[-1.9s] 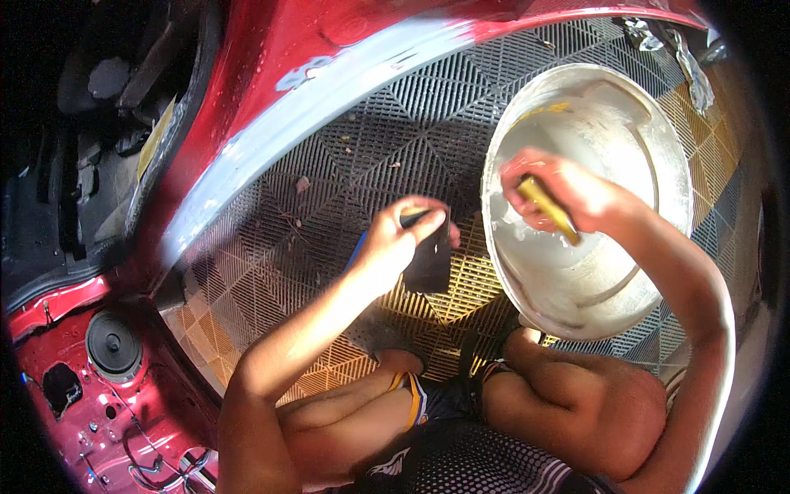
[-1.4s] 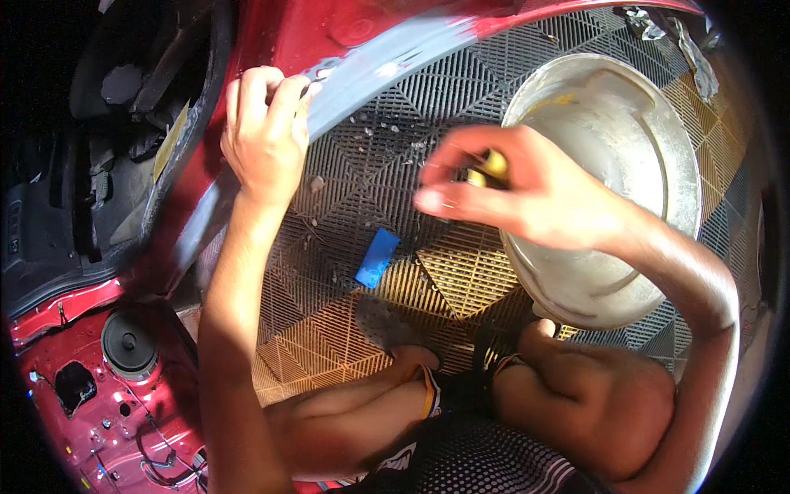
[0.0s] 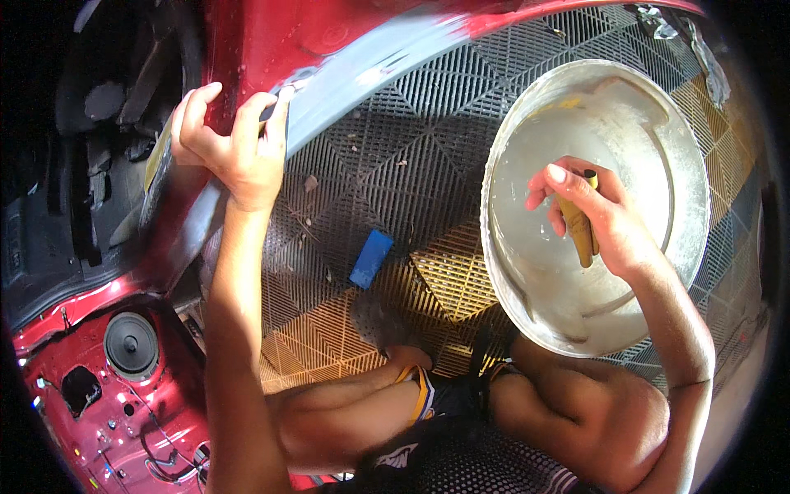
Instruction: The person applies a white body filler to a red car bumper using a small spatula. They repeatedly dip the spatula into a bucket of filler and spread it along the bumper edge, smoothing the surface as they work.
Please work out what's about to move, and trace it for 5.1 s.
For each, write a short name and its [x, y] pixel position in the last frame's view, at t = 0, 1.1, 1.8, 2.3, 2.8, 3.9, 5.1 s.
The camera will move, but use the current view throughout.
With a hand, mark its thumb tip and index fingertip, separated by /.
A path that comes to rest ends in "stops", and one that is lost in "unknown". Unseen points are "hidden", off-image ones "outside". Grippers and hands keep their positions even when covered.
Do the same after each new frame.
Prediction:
dark sandpaper sheet with tan backing: [270, 111] hidden hidden hidden hidden [353, 219] [376, 285]
folded yellow-backed sandpaper: [578, 220] [571, 222] [566, 224] [572, 209] [565, 203] [588, 198] [567, 221]
left hand: [283, 96]/[269, 99] [289, 95]/[278, 96] [308, 75]/[297, 74] [297, 84]/[286, 79] [298, 80]/[287, 77] [339, 176]/[329, 161] [384, 270]/[383, 260]
right hand: [554, 158]/[538, 188] [538, 188]/[534, 202] [531, 189]/[530, 203] [526, 190]/[528, 194] [518, 206]/[524, 200] [513, 186]/[510, 194] [286, 133]/[360, 63]

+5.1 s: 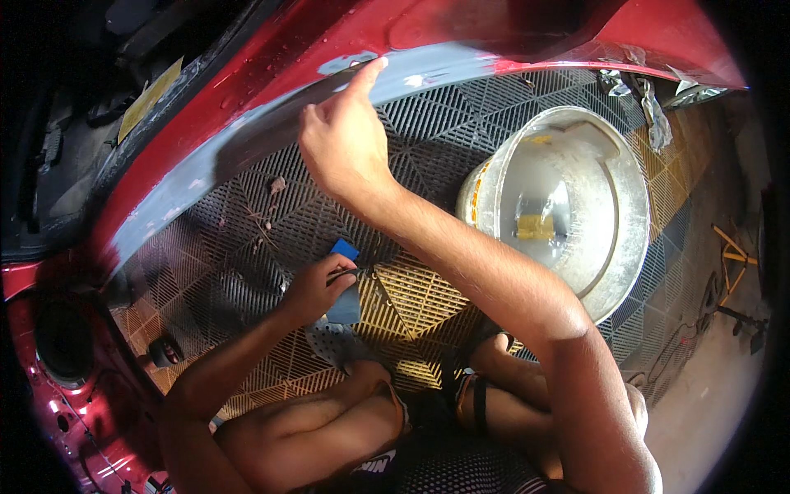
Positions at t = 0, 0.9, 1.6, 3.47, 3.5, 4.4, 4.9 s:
dark sandpaper sheet with tan backing: [342, 294] [341, 222] [291, 251] [266, 239] [263, 245] [388, 225] [337, 241]
left hand: [352, 278]/[350, 269] [315, 228]/[303, 207] [285, 241]/[282, 217] [296, 243]/[286, 220] [293, 245]/[282, 219] [382, 254]/[381, 219] [334, 238]/[333, 214]
right hand: [307, 112]/[389, 70] [344, 213]/[348, 217] [269, 130]/[355, 68] [260, 209]/[290, 114] [250, 214]/[277, 118] [416, 241]/[415, 233] [471, 203]/[465, 213]

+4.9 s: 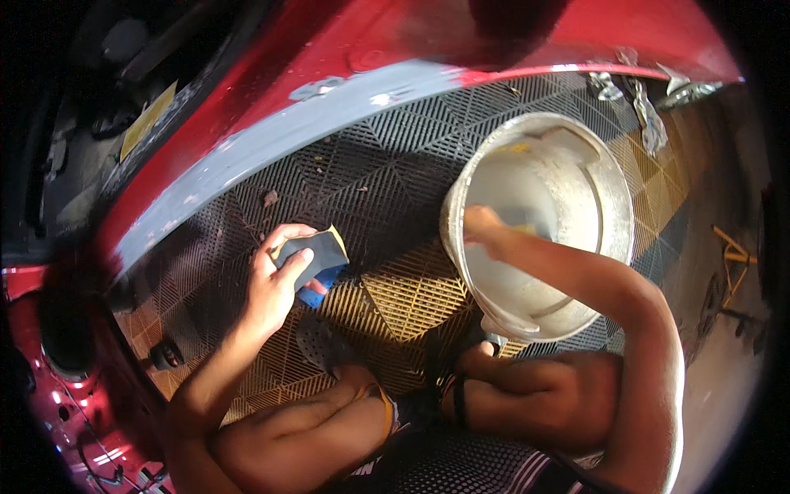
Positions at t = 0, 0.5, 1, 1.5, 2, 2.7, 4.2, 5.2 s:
dark sandpaper sheet with tan backing: [314, 254] [275, 244] [240, 234] [208, 225] [193, 215] [178, 224] [218, 190] [306, 270]
folded yellow-backed sandpaper: [523, 231] [523, 231] [493, 248] [466, 263] [434, 267] [434, 267] hidden hidden
white plastic bucket: [539, 227] [491, 236] [450, 256] [475, 269] stops
left hand: [310, 251]/[310, 229] [495, 236]/[499, 224] [445, 227]/[439, 223] [217, 222]/[205, 217] [192, 212]/[186, 201] [184, 211]/[169, 212] [210, 186]/[195, 185] [302, 257]/[307, 255]
right hand: [453, 213]/[447, 223] [395, 269]/[396, 255] [427, 277]/[402, 265] [479, 246]/[470, 237] [473, 247]/[461, 236] [482, 263]/[468, 251] [448, 259]/[441, 247] [428, 211]/[415, 230]

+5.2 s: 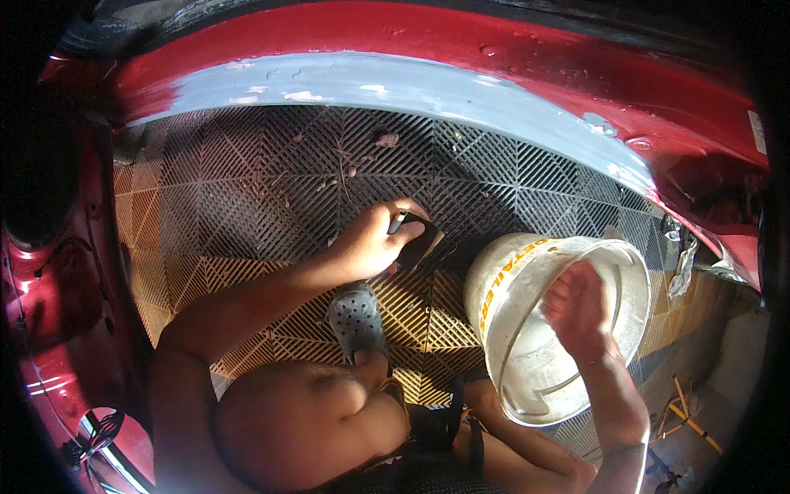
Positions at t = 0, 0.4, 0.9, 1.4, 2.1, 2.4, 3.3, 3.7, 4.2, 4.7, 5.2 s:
dark sandpaper sheet with tan backing: [417, 242] [445, 180] [404, 175] [400, 186] [350, 106] [366, 105] [316, 102] [363, 102] [362, 97] [329, 102] [435, 109]
left hand: [423, 228]/[424, 227] [454, 178]/[458, 159] [393, 168]/[391, 156] [419, 243]/[390, 157] [360, 100]/[345, 85] [367, 95]/[368, 83] [330, 91]/[317, 87] [375, 93]/[362, 83] [375, 90]/[356, 82] [345, 94]/[326, 82] [426, 100]/[424, 91]
right hand: [567, 263]/[549, 271] [469, 169]/[473, 151] [433, 186]/[440, 169] [408, 194]/[402, 191] [570, 223]/[573, 214] [592, 278]/[595, 269] [567, 320]/[571, 312] [561, 311]/[563, 310] [563, 338]/[564, 334] [619, 334]/[614, 332] [589, 339]/[586, 333]

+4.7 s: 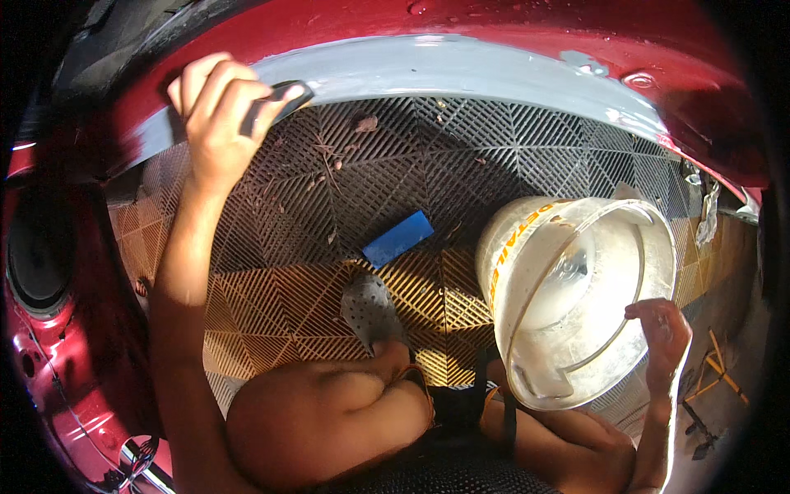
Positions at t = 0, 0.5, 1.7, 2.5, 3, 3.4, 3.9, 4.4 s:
dark sandpaper sheet with tan backing: [278, 105] [395, 83] [272, 95] [284, 99] [286, 90] [274, 180] [302, 119] [284, 108]
left hand: [295, 90]/[267, 87] [385, 74]/[376, 66] [279, 88]/[254, 91] [303, 84]/[274, 85] [290, 82]/[263, 82] [271, 162]/[272, 163] [299, 92]/[309, 88] [298, 100]/[282, 91]
right hand: [644, 307]/[638, 304] [611, 313]/[607, 306] [599, 304]/[593, 299] [608, 297]/[599, 295] [550, 264]/[541, 276] [555, 239]/[555, 250] [307, 19]/[299, 38] [565, 243]/[567, 214]

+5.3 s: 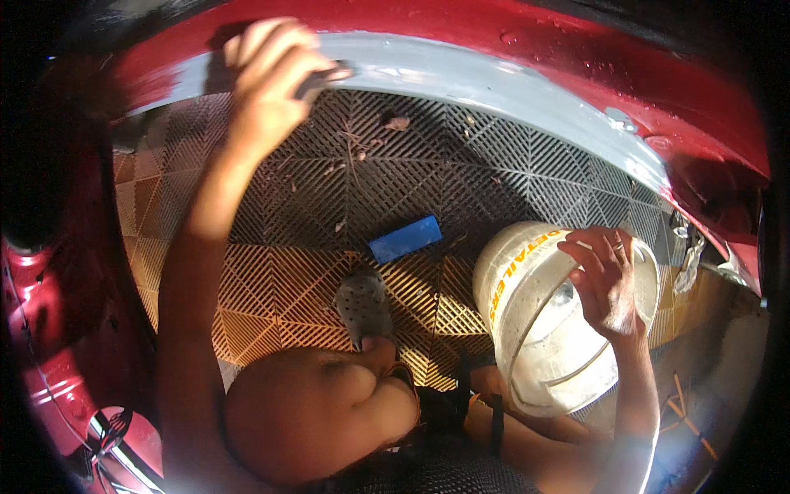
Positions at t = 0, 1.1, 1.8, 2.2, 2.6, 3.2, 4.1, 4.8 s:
dark sandpaper sheet with tan backing: [323, 79] [193, 130] [339, 190] [390, 212] [375, 223] [367, 218] [449, 104] [455, 245]
left hand: [328, 73]/[318, 61] [192, 110]/[188, 110] [341, 186]/[340, 185] [385, 210]/[385, 204] [374, 224]/[368, 215] [365, 217]/[366, 205] [453, 109]/[452, 100] [451, 221]/[452, 220]
right hand: [566, 272]/[567, 248] [563, 262]/[557, 247] [530, 279]/[522, 271] [546, 274]/[549, 259] [520, 298]/[516, 284] [479, 303]/[474, 286] [478, 277]/[477, 269] [526, 279]/[511, 287]

